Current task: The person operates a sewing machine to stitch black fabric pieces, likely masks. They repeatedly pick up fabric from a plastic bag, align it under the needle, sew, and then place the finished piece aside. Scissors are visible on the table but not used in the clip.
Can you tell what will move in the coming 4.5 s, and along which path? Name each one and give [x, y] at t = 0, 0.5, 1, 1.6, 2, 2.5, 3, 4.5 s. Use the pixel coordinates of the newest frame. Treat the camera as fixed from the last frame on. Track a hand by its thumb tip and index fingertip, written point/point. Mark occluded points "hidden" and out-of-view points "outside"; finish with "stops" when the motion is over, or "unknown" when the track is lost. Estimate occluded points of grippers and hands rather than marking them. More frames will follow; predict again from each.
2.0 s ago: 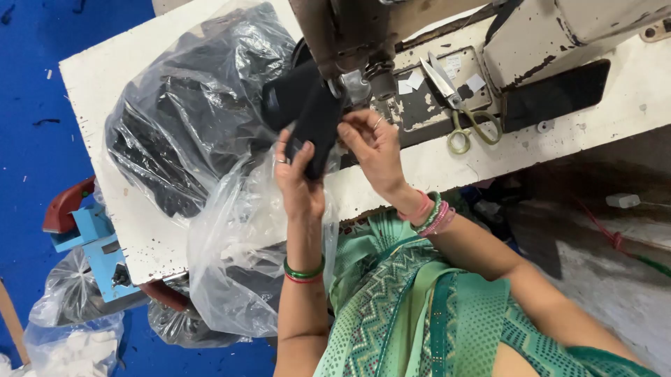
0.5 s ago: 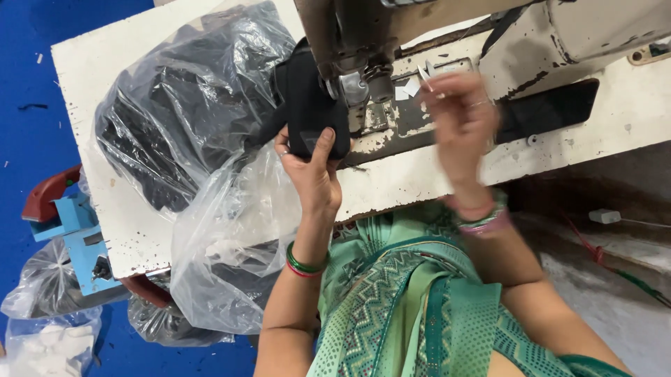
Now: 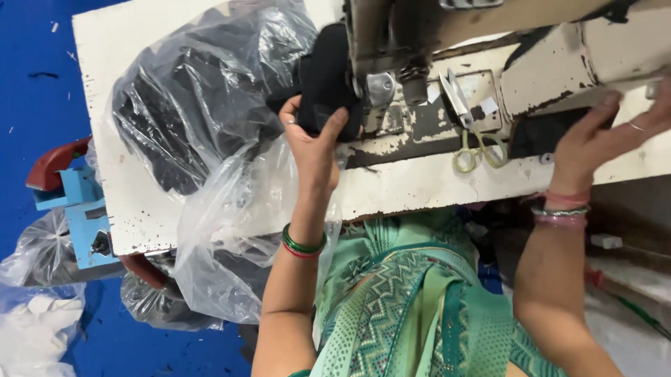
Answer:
black fabric piece with logo: hidden hidden hidden hidden hidden [271, 190] [354, 180] [344, 99]
translucent white plastic bag: [252, 232] [264, 216] [244, 211] [251, 204] [246, 207] [228, 212] [247, 209] [247, 209]
left hand: [342, 111]/[306, 98] [260, 220]/[269, 212] [242, 182]/[239, 184] [242, 176]/[230, 166] [228, 186]/[226, 173] [265, 221]/[252, 211] [331, 183]/[309, 141] [329, 77]/[305, 55]
right hand: [634, 92]/[670, 91] [490, 145]/[488, 140] [288, 208]/[265, 194] [292, 181]/[271, 147] [282, 179]/[254, 150] [283, 169]/[261, 139] [401, 191]/[402, 176] [380, 120]/[396, 118]

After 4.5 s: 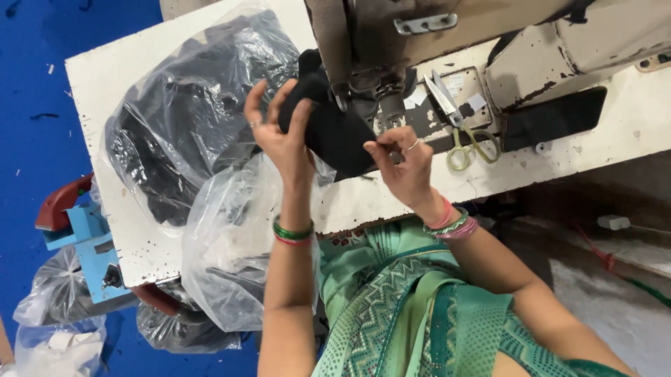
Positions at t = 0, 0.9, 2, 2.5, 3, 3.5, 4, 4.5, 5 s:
black fabric piece with logo: [330, 128] [321, 108] [304, 126] [306, 132] [305, 132] [321, 141] [333, 140] [326, 127] [311, 106]
left hand: [313, 109]/[287, 90] [345, 140]/[319, 97] [332, 141]/[322, 122] [336, 140]/[327, 123] [299, 136]/[260, 122] [317, 156]/[302, 143] [331, 161]/[326, 159] [337, 154]/[317, 149] [321, 125]/[291, 113]
right hand: [368, 144]/[384, 141] [650, 59]/[667, 41] [346, 155]/[340, 149] [346, 144]/[351, 155] [352, 126]/[353, 147] [350, 143]/[345, 140] [350, 139]/[355, 131] [362, 135]/[372, 121] [585, 73]/[600, 67]

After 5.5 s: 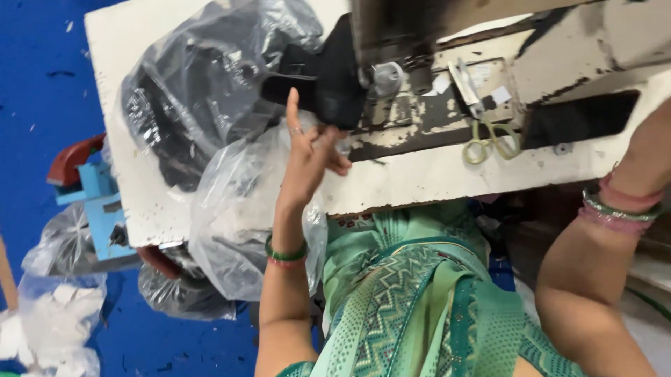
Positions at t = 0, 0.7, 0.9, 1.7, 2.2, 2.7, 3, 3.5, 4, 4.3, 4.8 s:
black fabric piece with logo: [338, 79] [313, 88] stops
black fabric piece with logo: hidden hidden hidden hidden [282, 225] [345, 203] [350, 208] [370, 163] [331, 121] [330, 115] [323, 95]
translucent white plastic bag: [255, 215] [249, 202] [245, 203] [243, 204] [252, 206] [250, 218] stops
left hand: [330, 132]/[321, 113] [247, 188]/[227, 183] [243, 185]/[223, 182] [242, 196]/[235, 188] [249, 242]/[250, 229] [287, 208]/[245, 172] [329, 198]/[318, 184] [356, 139]/[351, 129] [319, 83]/[316, 81] [320, 79]/[300, 63] [336, 120]/[325, 91]
right hand: [651, 81]/[663, 66] [420, 12]/outside [427, 23]/[427, 2] [268, 216]/[234, 210] [319, 167]/[300, 160] [378, 207]/[383, 186] [394, 221]/[397, 203] [410, 184]/[421, 183] [367, 134]/[384, 134] [359, 135]/[375, 134] [612, 50]/[615, 44]

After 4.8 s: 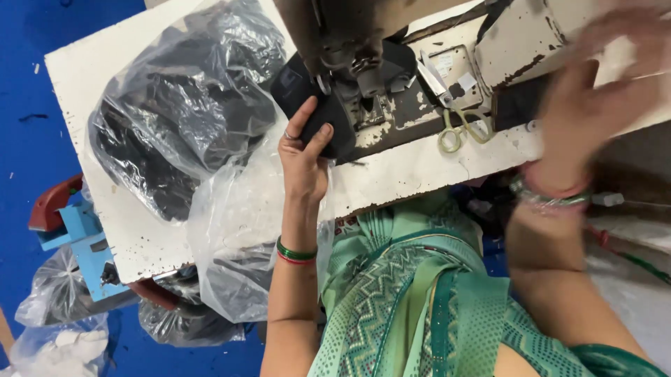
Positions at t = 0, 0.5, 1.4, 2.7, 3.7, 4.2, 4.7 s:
black fabric piece with logo: [312, 107] [311, 106] [296, 95] [307, 124] [302, 104] [298, 103] [306, 105]
left hand: [329, 130]/[314, 103] [328, 130]/[313, 100] [330, 114]/[297, 83] [306, 144]/[294, 129] [316, 130]/[288, 120] [310, 123]/[282, 115] [254, 243]/[258, 244]
right hand: [593, 32]/[595, 26] [603, 58]/[648, 41] [343, 129]/[340, 130] [337, 130]/[333, 125] [497, 62]/[493, 54] [612, 56]/[659, 31] [352, 179]/[347, 174]

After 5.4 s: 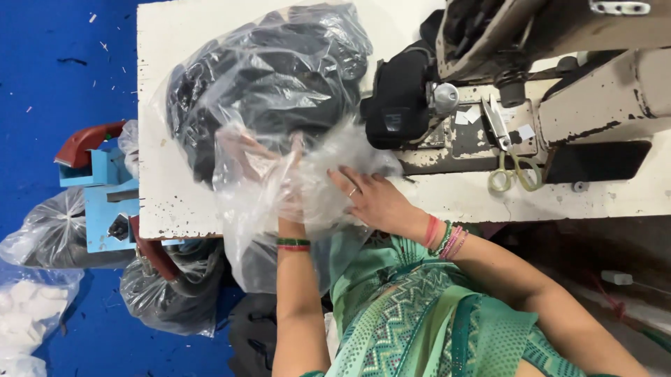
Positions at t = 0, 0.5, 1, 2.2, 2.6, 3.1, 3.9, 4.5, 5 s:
black fabric piece with logo: hidden hidden hidden [330, 185] [344, 205] [421, 187] [435, 202] [455, 184] [436, 124]
translucent white plastic bag: [299, 199] [303, 195] [306, 210] [317, 195] [322, 199] [313, 192] stops
left hand: [285, 136]/[239, 132] [312, 168]/[283, 152] [328, 201]/[329, 182] [341, 202]/[339, 188] [302, 199]/[291, 188] [369, 171]/[380, 153] [418, 186]/[419, 172] [448, 163]/[445, 140] [428, 94]/[422, 77]
right hand: [349, 217]/[330, 177] [353, 186]/[345, 176] [319, 202]/[304, 162] [332, 163]/[323, 138] [342, 175]/[335, 149] [439, 201]/[444, 171] [453, 211]/[470, 195] [487, 218]/[494, 214] [466, 150]/[475, 144]

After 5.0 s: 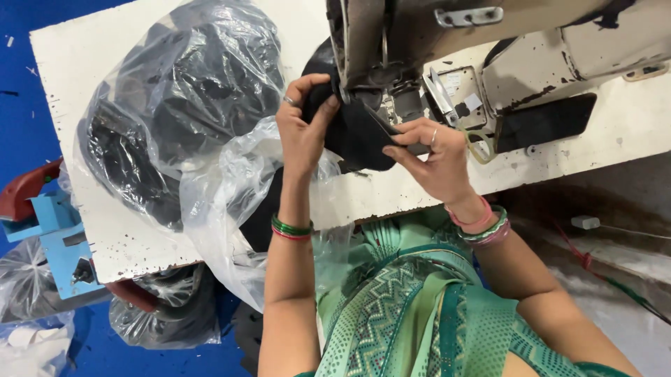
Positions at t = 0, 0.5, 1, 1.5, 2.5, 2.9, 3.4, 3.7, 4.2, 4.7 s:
black fabric piece with logo: [351, 128] [336, 116] [331, 111] [328, 108] [324, 91] [320, 86] [312, 114] [300, 112] [305, 113] [306, 110]
left hand: [336, 97]/[325, 81] [328, 82]/[313, 54] [354, 146]/[337, 120] [347, 133]/[327, 105] [348, 127]/[330, 80] [341, 112]/[319, 67] [345, 140]/[318, 104] [332, 128]/[332, 113] [337, 124]/[326, 107] [298, 121]/[259, 110]
right hand: [388, 148]/[396, 140] [366, 142]/[379, 131] [372, 139]/[385, 120] [659, 51]/[663, 34] [358, 124]/[360, 123] [362, 120]/[370, 121] [356, 141]/[356, 128] [352, 128]/[353, 123] [353, 123]/[365, 114] [353, 105]/[370, 101]

